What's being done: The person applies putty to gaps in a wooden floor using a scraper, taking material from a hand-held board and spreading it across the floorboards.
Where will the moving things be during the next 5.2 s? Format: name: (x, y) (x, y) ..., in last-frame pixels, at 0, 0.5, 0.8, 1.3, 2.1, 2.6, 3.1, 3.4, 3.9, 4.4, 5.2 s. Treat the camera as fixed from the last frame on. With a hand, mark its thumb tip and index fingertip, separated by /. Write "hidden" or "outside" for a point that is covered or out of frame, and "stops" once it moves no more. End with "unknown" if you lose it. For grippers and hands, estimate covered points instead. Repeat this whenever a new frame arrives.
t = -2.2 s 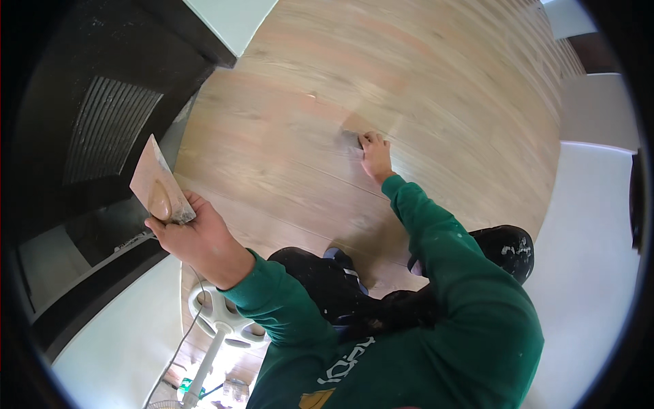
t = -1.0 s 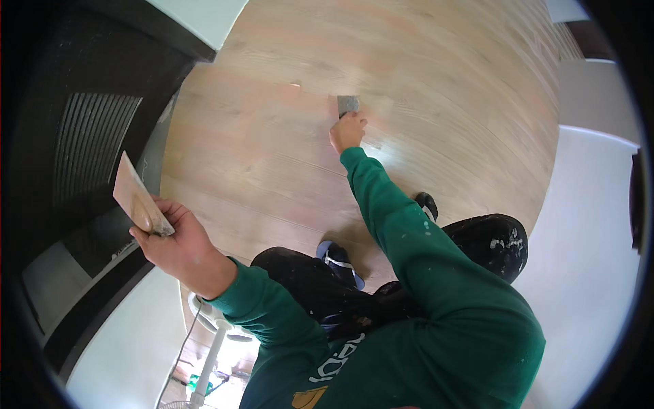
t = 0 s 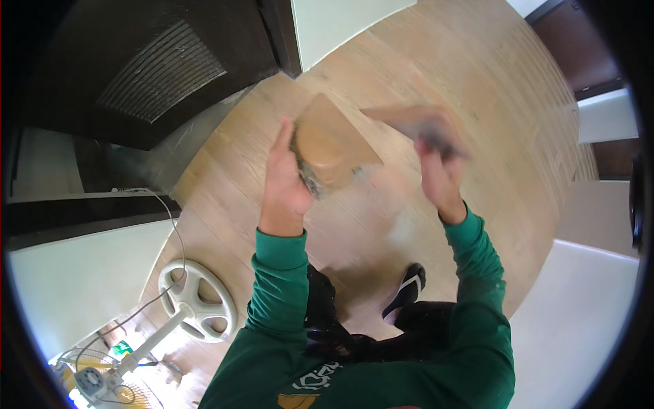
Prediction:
putty-covered metal plate: (332, 145) (362, 159) (363, 158) (228, 171) (225, 164) (246, 147) (182, 205) (197, 187) (274, 134) (323, 130) (218, 162)
gray metal scraper: (419, 125) (425, 121) (423, 137) (385, 125) (350, 122) (419, 179) (348, 118) (352, 121) (417, 194) (415, 194) (347, 122)
left hand: (287, 118)/(317, 114) (316, 112)/(353, 116) (320, 111)/(350, 118) (176, 182)/(196, 155) (187, 170)/(197, 146) (201, 155)/(216, 133) (163, 212)/(162, 192) (179, 190)/(171, 174) (229, 133)/(246, 116) (275, 113)/(300, 102) (170, 180)/(181, 154)
right hand: (407, 149)/(405, 123) (435, 137)/(419, 118) (443, 145)/(417, 133) (384, 130)/(378, 121) (354, 128)/(342, 126) (416, 187)/(405, 181) (353, 126)/(341, 121) (351, 131)/(343, 128) (414, 205)/(407, 198) (420, 201)/(409, 191) (348, 129)/(338, 124)

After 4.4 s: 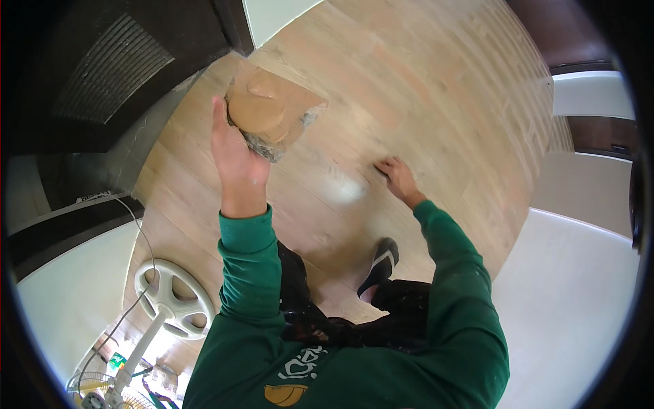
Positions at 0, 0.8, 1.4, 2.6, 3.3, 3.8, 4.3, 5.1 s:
putty-covered metal plate: (271, 110) (162, 160) (209, 125) (395, 183) (378, 146) (360, 114) (192, 169) (174, 163)
gray metal scraper: (382, 168) (306, 97) (379, 165) (446, 247) (440, 272) (441, 247) (361, 123) (358, 142)
left hand: (217, 99)/(245, 82) (117, 188)/(126, 157) (157, 138)/(175, 110) (400, 149)/(406, 162) unknown
right hand: (387, 174)/(375, 165) (308, 104)/(297, 100) (384, 173)/(373, 165) (438, 261)/(448, 243) (433, 284)/(444, 269) (442, 257)/(442, 242) (367, 136)/(351, 126) (362, 152)/(351, 146)

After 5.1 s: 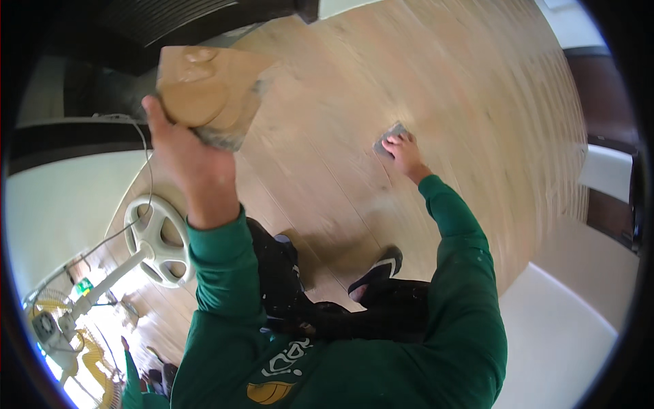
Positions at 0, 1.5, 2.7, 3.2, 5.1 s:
putty-covered metal plate: (212, 94) (254, 81) (450, 189) (221, 49) (271, 29)
gray metal scraper: (391, 141) (353, 88) (469, 224) (369, 161) (341, 224)
left hand: (152, 101)/(178, 74) (204, 61)/(239, 52) (433, 217)/(454, 186) (186, 79)/(205, 56) (228, 51)/(246, 37)
right hand: (393, 152)/(384, 142) (359, 91)/(355, 91) (493, 219)/(479, 205) (368, 170)/(367, 160) (342, 237)/(357, 224)

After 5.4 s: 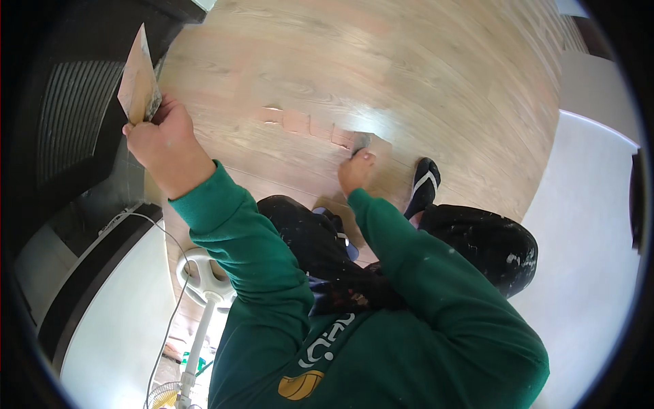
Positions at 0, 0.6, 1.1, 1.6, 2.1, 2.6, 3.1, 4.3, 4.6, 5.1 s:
putty-covered metal plate: (139, 80) (116, 132) (202, 56) (271, 35) (224, 25) (167, 47) (120, 138) (167, 53) (222, 7) (394, 31)
gray metal scraper: (361, 144) (242, 104) (332, 9) (325, 6) (346, 52) (320, 57) (266, 85) (412, 159) (388, 115) (480, 117)
left hand: (126, 128)/(128, 107) (107, 173)/(107, 149) (145, 73)/(174, 44) (201, 15)/outside (156, 42)/(200, 15) (120, 101)/(145, 61) (98, 188)/(99, 150) (135, 90)/(145, 55) (176, 38)/(208, 15) outside
right hand: (351, 160)/(363, 150) (241, 121)/(253, 111) (335, 29)/(333, 4) (330, 12)/outside (353, 41)/(341, 40) (324, 54)/(319, 51) (280, 86)/(260, 87) (407, 167)/(399, 160) (400, 120)/(388, 117) (465, 99)/(457, 58)

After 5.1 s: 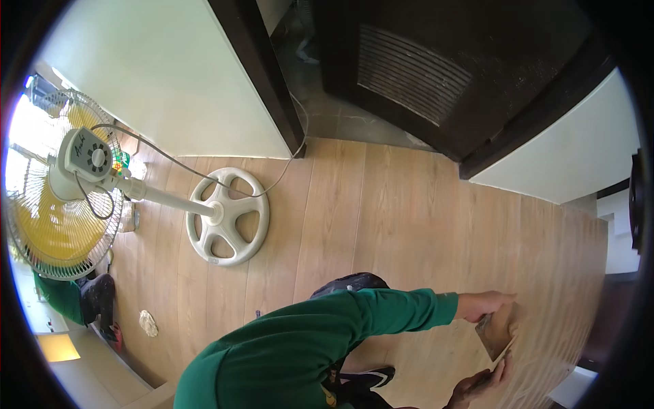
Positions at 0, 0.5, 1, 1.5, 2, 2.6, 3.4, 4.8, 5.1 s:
putty-covered metal plate: (498, 329) (503, 334) (503, 337) (506, 312) (420, 159) (399, 157) (396, 155) (404, 150) (429, 152)
gray metal scraper: (488, 376) (516, 379) (491, 381) (496, 381) (439, 270) (423, 235) (409, 317) (407, 299) (399, 340)
left hand: (519, 292)/(519, 313) (520, 313)/(510, 326) (496, 338)/(506, 327) (504, 307)/(508, 300) (373, 156)/(391, 143) (343, 156)/(372, 140) (377, 158)/(359, 140) (369, 141)/(387, 129) (402, 144)/(414, 138)
right hand: (490, 368)/(506, 357) (510, 385)/(524, 376) (509, 384)/(505, 371) (513, 379)/(509, 366) (437, 277)/(437, 266) (416, 240)/(414, 229) (404, 318)/(401, 308) (394, 308)/(393, 298) (383, 346)/(384, 337)

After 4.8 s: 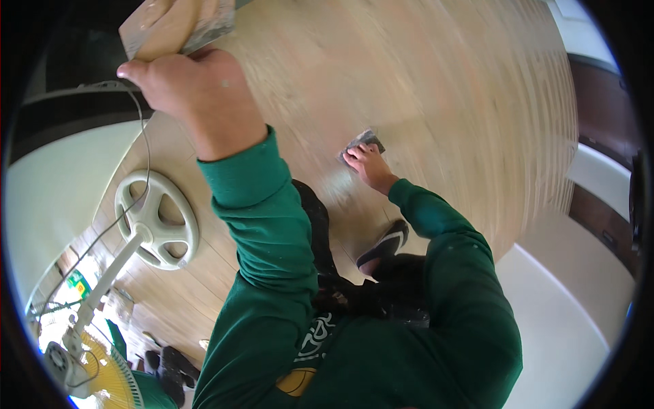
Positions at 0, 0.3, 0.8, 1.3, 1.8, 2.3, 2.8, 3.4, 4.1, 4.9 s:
putty-covered metal plate: (179, 20) outside (477, 105) (503, 180) (512, 196) (510, 136) (491, 121) (468, 180) (474, 196) (472, 231)
gray metal scraper: (362, 147) (386, 191) (474, 197) (411, 147) (349, 108) (364, 140) (395, 220) (479, 219) (470, 247) (489, 225)
left hand: (115, 71)/(141, 27) (155, 25)/outside (471, 59)/(473, 74) (517, 136)/(511, 153) (525, 146)/(506, 171) (494, 69)/(498, 90) (491, 75)/(491, 86) (489, 148)/(481, 157) (492, 179)/(484, 175) (485, 224)/(472, 219)
right hand: (356, 165)/(346, 155) (376, 208)/(369, 198) (465, 205)/(472, 190) (477, 185)/(490, 166) (344, 122)/(333, 104) (353, 156)/(346, 146) (380, 231)/(375, 223) (465, 231)/(483, 225) (477, 254)/(476, 244) (493, 235)/(493, 224)

